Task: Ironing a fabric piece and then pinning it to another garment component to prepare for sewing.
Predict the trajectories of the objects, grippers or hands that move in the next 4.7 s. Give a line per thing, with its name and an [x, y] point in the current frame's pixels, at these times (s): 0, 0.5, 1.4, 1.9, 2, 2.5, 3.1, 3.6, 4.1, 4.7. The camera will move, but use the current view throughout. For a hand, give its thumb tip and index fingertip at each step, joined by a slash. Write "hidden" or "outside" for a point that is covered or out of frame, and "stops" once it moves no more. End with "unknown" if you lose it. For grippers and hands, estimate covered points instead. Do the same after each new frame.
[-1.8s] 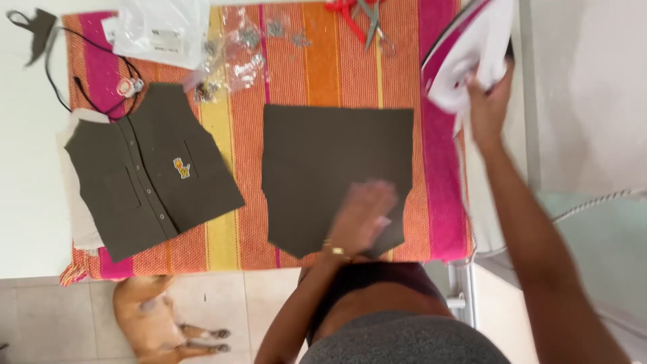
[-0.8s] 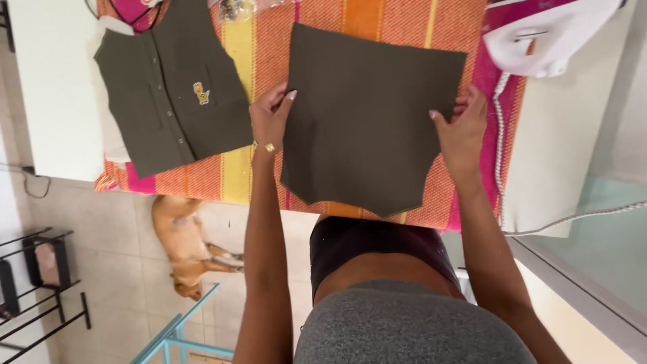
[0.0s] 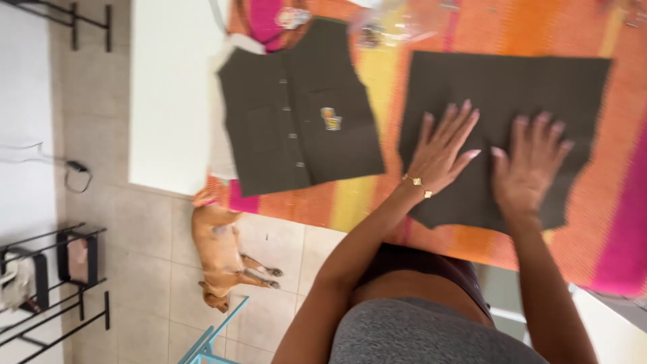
plain olive fabric back panel: [497, 140] [497, 140] [477, 138] [549, 210] [585, 234] [573, 255] [477, 169] stops
left hand: [478, 153]/[476, 114] [241, 120]/[218, 111] [463, 147]/[483, 126] [636, 187]/outside outside outside [412, 115]/[403, 97] [489, 162]/[515, 132] [464, 130]/[461, 96] [376, 227]/[363, 206]
right hand: [496, 149]/[522, 119] [386, 115]/[396, 94] [538, 211]/[557, 214] [591, 254]/outside [543, 283]/[615, 242] [614, 263]/outside [554, 161]/[572, 156] [473, 155]/[495, 125] [474, 195]/[506, 166] [585, 253]/[638, 248]

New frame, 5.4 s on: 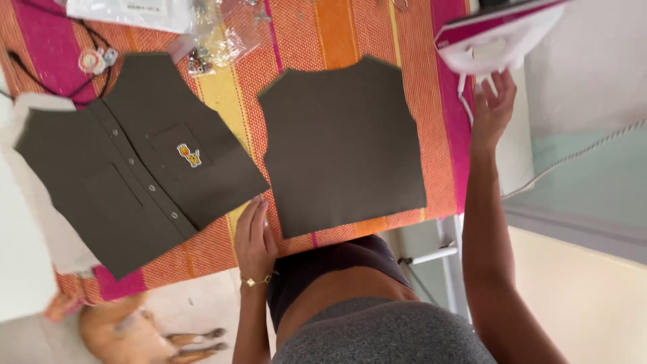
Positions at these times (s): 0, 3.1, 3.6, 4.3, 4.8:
left hand: [258, 221]/[264, 202] [105, 308]/[115, 304] [141, 343]/[142, 328] [242, 237]/[248, 251] [235, 232]/[254, 249]
right hand: [482, 84]/[505, 69] [388, 124]/[398, 107] [294, 209]/[288, 206] [259, 233]/[259, 232] [262, 226]/[260, 227]

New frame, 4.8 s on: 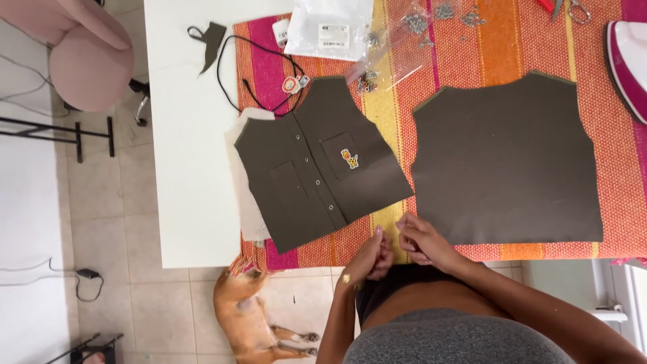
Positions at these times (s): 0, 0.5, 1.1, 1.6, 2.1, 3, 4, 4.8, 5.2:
white and magenta iron: [629, 69] [629, 69] [629, 69] [629, 69] [629, 69] [629, 69] [629, 69] outside [637, 98]
left hand: [378, 227]/[392, 246] [379, 222]/[393, 244] [383, 226]/[395, 248] [379, 225]/[391, 247] [377, 225]/[389, 246] [386, 225]/[396, 251] [418, 205]/[415, 189] [480, 171]/[472, 143] [472, 173]/[447, 152]
right hand: [401, 227]/[398, 227] [402, 229]/[400, 231] [401, 236]/[405, 240] [403, 235]/[406, 238] [409, 230]/[404, 236] [413, 233]/[407, 240] [452, 203]/[449, 198] [645, 74]/outside [612, 94]/[610, 100]

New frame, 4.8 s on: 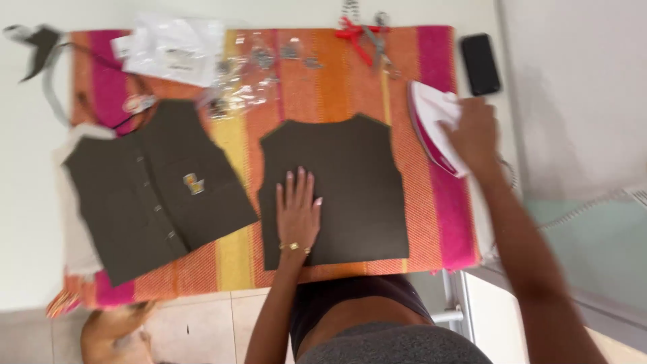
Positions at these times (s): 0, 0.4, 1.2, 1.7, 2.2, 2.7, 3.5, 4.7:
white and magenta iron: [443, 126] [390, 148] [304, 162] [289, 153] [301, 182] [308, 191] [306, 163] [323, 199]
left hand: [320, 199]/[311, 174] [310, 202]/[287, 182] [305, 211]/[276, 191] [306, 213]/[278, 193] [272, 223]/[254, 201] [283, 194]/[265, 170] [292, 173]/[282, 150] [293, 177]/[284, 153]
right hand: [438, 125]/[459, 100] [405, 140]/[408, 145] [319, 150]/[344, 147] [305, 140]/[328, 142] [340, 185]/[326, 172] [330, 183]/[347, 203] [324, 150]/[342, 168] [341, 198]/[359, 211]

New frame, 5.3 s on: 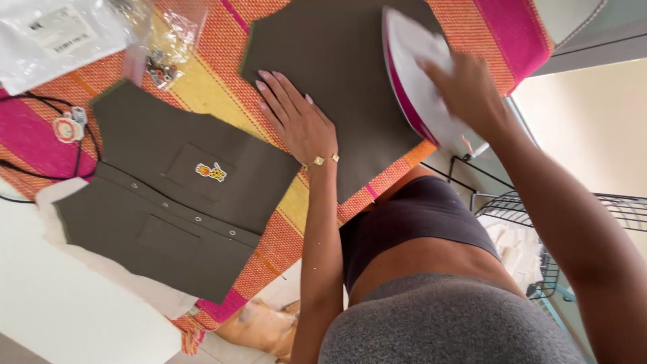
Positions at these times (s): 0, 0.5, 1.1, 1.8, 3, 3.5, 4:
white and magenta iron: [430, 83] [447, 86] [462, 95] [484, 75] [367, 125] [342, 126] [335, 83]
left hand: [303, 93]/[276, 72] [307, 94]/[279, 73] [302, 93]/[278, 73] [304, 116]/[304, 120] [318, 203]/[306, 184] [338, 195]/[321, 173] [339, 199]/[322, 176]
right hand: [420, 58]/[440, 75] [445, 62]/[463, 101] [468, 69]/[475, 87] [527, 53]/[517, 58] [354, 131]/[379, 116] [333, 125]/[359, 113] [328, 76]/[313, 59]

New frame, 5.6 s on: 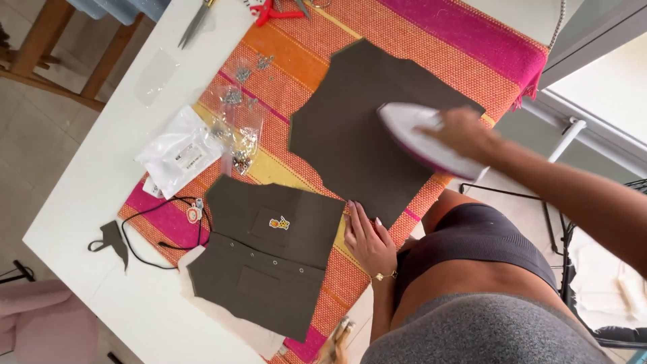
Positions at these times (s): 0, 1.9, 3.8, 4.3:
white and magenta iron: [430, 140] [487, 32] outside hidden
olive vest front with snaps and giraffe patch: [263, 255] [263, 255] [281, 250] [278, 241]
right hand: [416, 130]/[444, 132] [490, 18]/outside outside/[482, 5] [347, 160]/[338, 149]

